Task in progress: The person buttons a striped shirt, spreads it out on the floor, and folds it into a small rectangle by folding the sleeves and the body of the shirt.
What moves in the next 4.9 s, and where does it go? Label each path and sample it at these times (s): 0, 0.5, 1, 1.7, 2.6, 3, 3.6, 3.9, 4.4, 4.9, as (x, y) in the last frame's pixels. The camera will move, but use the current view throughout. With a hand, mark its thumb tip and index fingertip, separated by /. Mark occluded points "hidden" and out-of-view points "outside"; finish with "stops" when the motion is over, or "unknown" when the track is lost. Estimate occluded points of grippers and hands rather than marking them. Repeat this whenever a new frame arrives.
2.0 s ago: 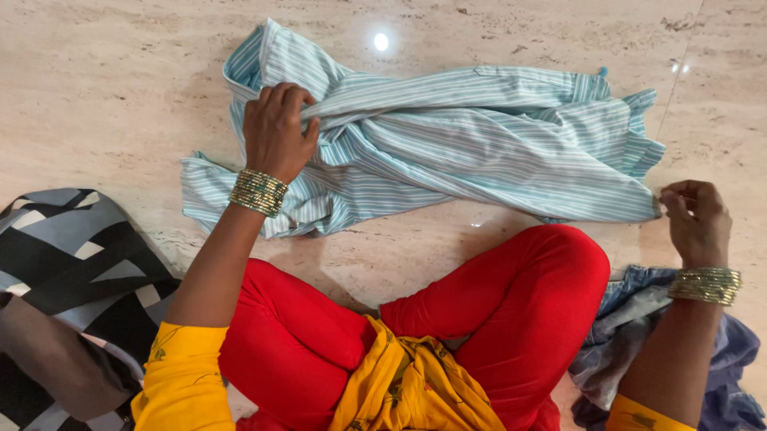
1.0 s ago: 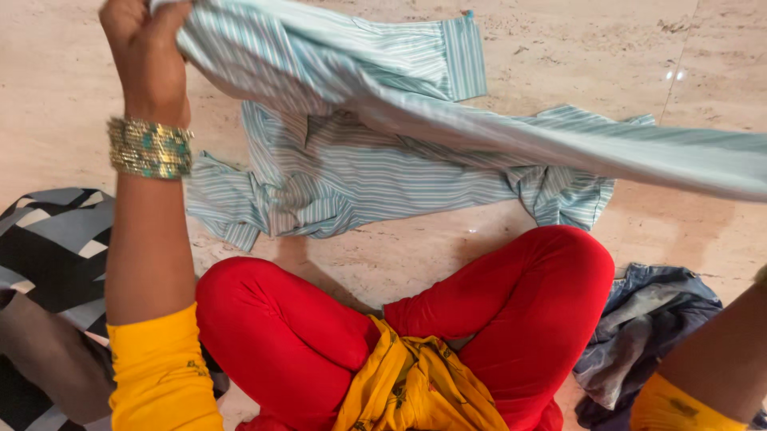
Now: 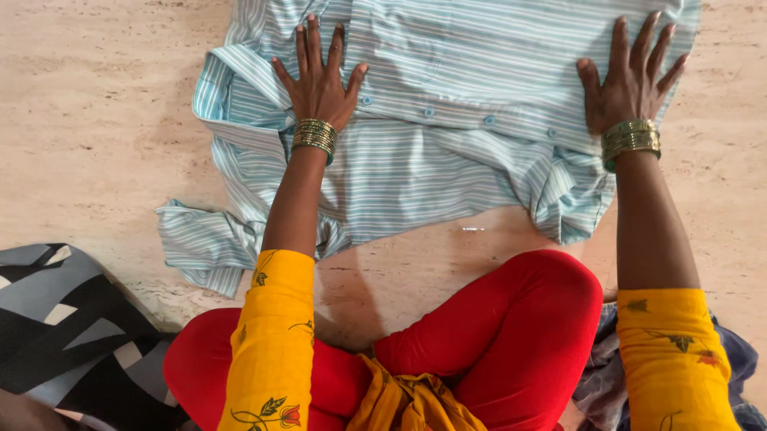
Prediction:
light blue striped shirt: (437, 120) (426, 133) (437, 143) (442, 147) (500, 63) (488, 63) (541, 70) (503, 84) (462, 103) (453, 106)
left hand: (364, 67)/(339, 27) (340, 176)/(330, 163) (349, 210)/(327, 179) (343, 185)/(321, 167) unknown
right hand: (585, 57)/(628, 15) (561, 185)/(573, 194) (654, 137)/(659, 137) (633, 249)/(626, 251) (592, 219)/(600, 216) (622, 230)/(642, 221) (637, 223)/(654, 213) (646, 170)/(661, 169) (682, 124)/(691, 126) (660, 95)/(671, 96)

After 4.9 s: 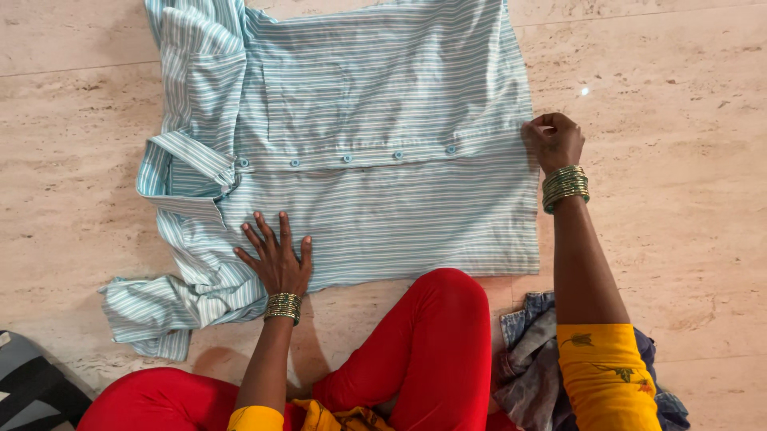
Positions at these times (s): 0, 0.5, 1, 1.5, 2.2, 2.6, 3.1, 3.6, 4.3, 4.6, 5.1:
light blue striped shirt: (354, 153) (354, 152) (351, 151) (348, 153) (360, 133) (360, 133) (360, 133) (360, 133) (360, 133) (364, 159) (378, 179)
left hand: (308, 237)/(281, 211) (308, 235)/(278, 210) (302, 236)/(268, 212) (238, 184)/(207, 161) (279, 220)/(251, 195) (294, 223)/(273, 200) (297, 217)/(275, 193) (297, 214)/(276, 191) (324, 246)/(281, 211) (305, 297)/(278, 261) (257, 274)/(246, 227)
right hand: (524, 126)/(535, 126) (534, 110)/(547, 112) (526, 137)/(547, 125) (482, 157)/(508, 125) (381, 200)/(403, 166) (370, 203)/(390, 174) (374, 197)/(395, 167) (374, 195)/(395, 166) (397, 213)/(416, 180) (510, 240)/(518, 216) (561, 176)/(569, 171)

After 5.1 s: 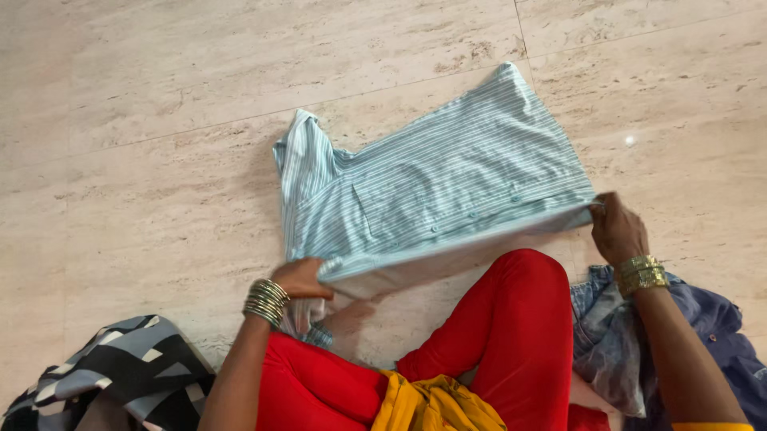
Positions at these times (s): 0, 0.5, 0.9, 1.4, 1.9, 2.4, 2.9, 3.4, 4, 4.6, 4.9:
light blue striped shirt: (425, 210) (420, 199) (402, 271) (387, 267) (395, 172) (399, 188) (404, 186) (399, 187) (405, 181) stops
left hand: (331, 300)/(322, 265) (333, 258)/(323, 239) (320, 296)/(304, 293) (246, 278)/(252, 274) (322, 179)/(323, 159) (301, 239)/(276, 227) (309, 253)/(275, 241) (308, 252)/(284, 242) (311, 251)/(286, 238) stops
right hand: (592, 205)/(599, 201) (473, 203)/(489, 135) (498, 230)/(515, 229) (559, 233)/(563, 224) (483, 162)/(496, 136) (494, 215)/(508, 181) (542, 155)/(562, 153) (514, 187)/(511, 176) (553, 143)/(560, 137) (559, 137)/(563, 134) (549, 127)/(556, 128)

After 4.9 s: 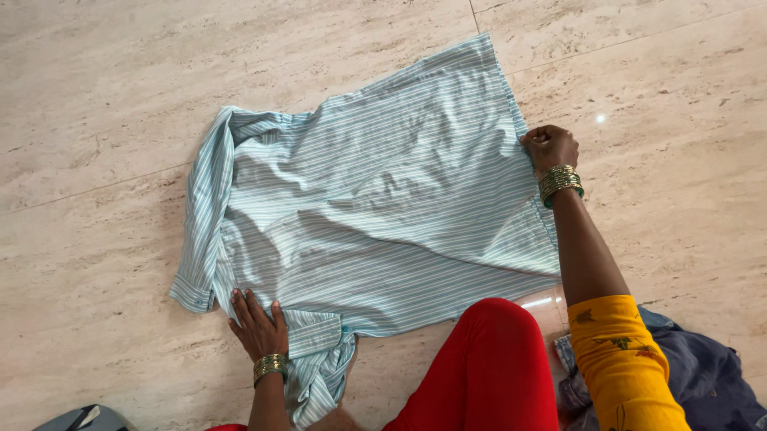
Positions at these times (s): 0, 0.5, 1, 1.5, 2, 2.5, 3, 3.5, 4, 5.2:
light blue striped shirt: (372, 208) (372, 204) (373, 201) (376, 200) (378, 211) (381, 197) (386, 201) (379, 210) (378, 232) (368, 250)
left hand: (275, 302)/(246, 289) (276, 299)/(246, 288) (253, 281)/(240, 280) (269, 275)/(244, 257) (270, 273)/(245, 255) (273, 273)/(246, 256) (274, 275)/(249, 258) (273, 277)/(248, 262) (274, 335)/(251, 359) (312, 375)/(286, 386)
right hand: (523, 140)/(531, 139) (524, 143)/(537, 138) (527, 134)/(530, 129) (529, 130)/(541, 119) (531, 154)/(542, 152) (537, 137)/(557, 127) (544, 176)/(549, 177) (549, 188)/(565, 184) (581, 291)/(594, 294) (559, 340)/(578, 322)

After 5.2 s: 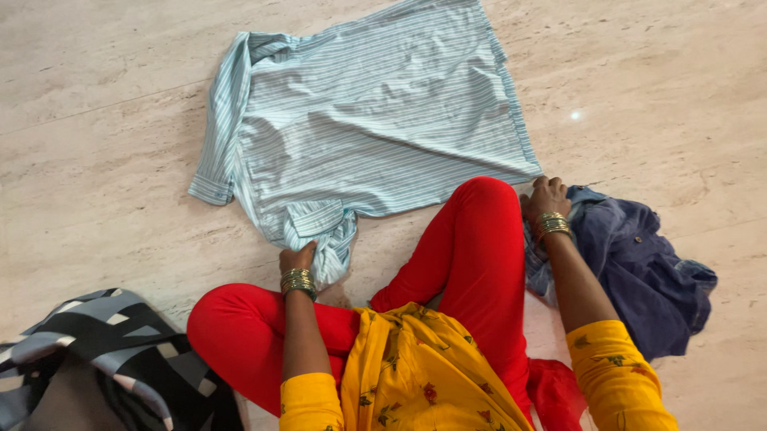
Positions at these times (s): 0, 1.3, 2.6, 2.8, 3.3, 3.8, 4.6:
light blue striped shirt: (366, 123) (370, 129) (379, 128) (381, 130) (381, 131) (377, 133) (384, 122)
left hand: (316, 240)/(294, 255) (334, 249)/(304, 217) (338, 253)/(300, 205) (338, 252)/(301, 205) (339, 252)/(301, 205) (339, 250)/(300, 202) (340, 250)/(306, 188)
right hand: (523, 196)/(539, 182) (497, 92)/(509, 95) (532, 79)/(535, 76) (525, 101)/(529, 100) (538, 121)/(548, 116) (531, 166)/(558, 177) (436, 136)/(439, 106)

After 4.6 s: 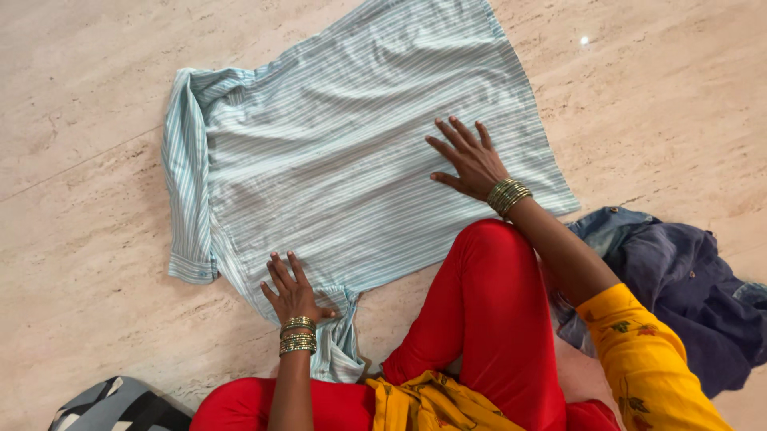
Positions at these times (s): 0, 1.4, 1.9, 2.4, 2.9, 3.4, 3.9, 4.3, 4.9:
light blue striped shirt: (366, 162) (349, 156) (353, 156) (361, 158) (362, 166) (365, 167) (358, 165) (358, 157) (345, 151)
left hand: (337, 315)/(286, 252) (291, 276)/(276, 256) (297, 285)/(279, 258) (339, 305)/(283, 242) (340, 316)/(282, 252) (254, 231)/(238, 229) (163, 200)/(164, 210) (81, 97)/(76, 95) (192, 47)/(120, 15)
right hand: (432, 177)/(431, 136) outside (408, 44)/(412, 24) (489, 90)/(511, 53) (488, 131)/(507, 94) (376, 156)/(394, 120) (371, 171)/(396, 140) (369, 170)/(392, 138) (365, 169)/(388, 136)

